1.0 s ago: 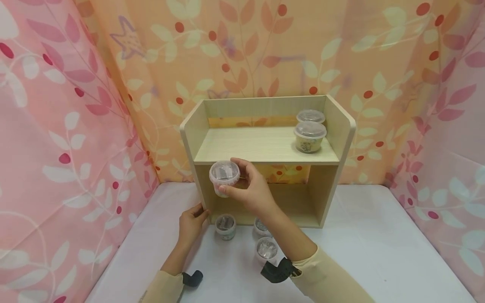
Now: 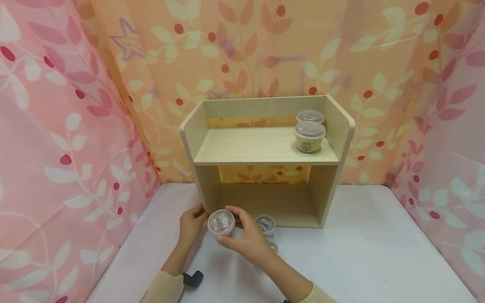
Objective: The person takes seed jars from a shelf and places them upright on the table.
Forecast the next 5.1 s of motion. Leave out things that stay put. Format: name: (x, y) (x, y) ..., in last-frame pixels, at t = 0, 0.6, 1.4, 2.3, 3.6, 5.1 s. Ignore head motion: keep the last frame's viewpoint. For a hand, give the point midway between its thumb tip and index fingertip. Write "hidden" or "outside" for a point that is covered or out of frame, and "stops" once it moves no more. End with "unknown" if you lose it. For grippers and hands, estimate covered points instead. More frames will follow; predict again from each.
small pink seed jar with clear lid: (221, 226) (222, 238) (223, 250) (223, 254) stops
right hand: (220, 224) (220, 237) (220, 251) (223, 250) (277, 196) (315, 125)

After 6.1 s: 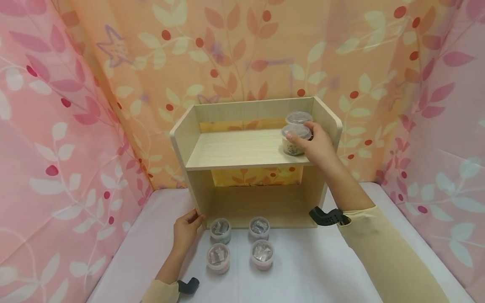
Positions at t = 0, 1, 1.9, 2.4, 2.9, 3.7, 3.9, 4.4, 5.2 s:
yellow patterned seed jar with clear lid: (296, 140) (300, 149) (301, 186) (301, 204) (298, 217) (295, 229) stops
right hand: (297, 127) (302, 137) (303, 178) (303, 198) (299, 211) (295, 223) stops

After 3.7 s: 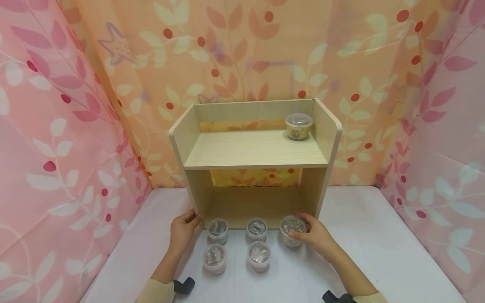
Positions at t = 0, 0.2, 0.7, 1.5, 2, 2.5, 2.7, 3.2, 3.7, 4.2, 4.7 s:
right hand: (293, 225) (292, 225) (291, 228) (293, 227) (296, 218) (304, 204) (307, 189) (303, 152) (302, 128) (300, 117) (299, 112)

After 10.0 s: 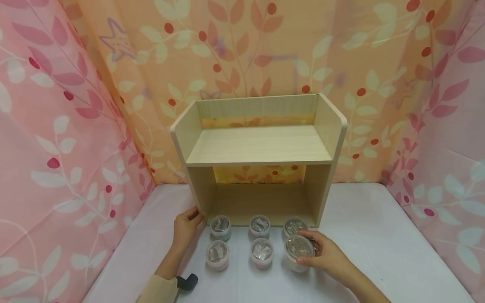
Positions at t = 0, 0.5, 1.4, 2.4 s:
right hand: (298, 247) (297, 249) (303, 257) (324, 235)

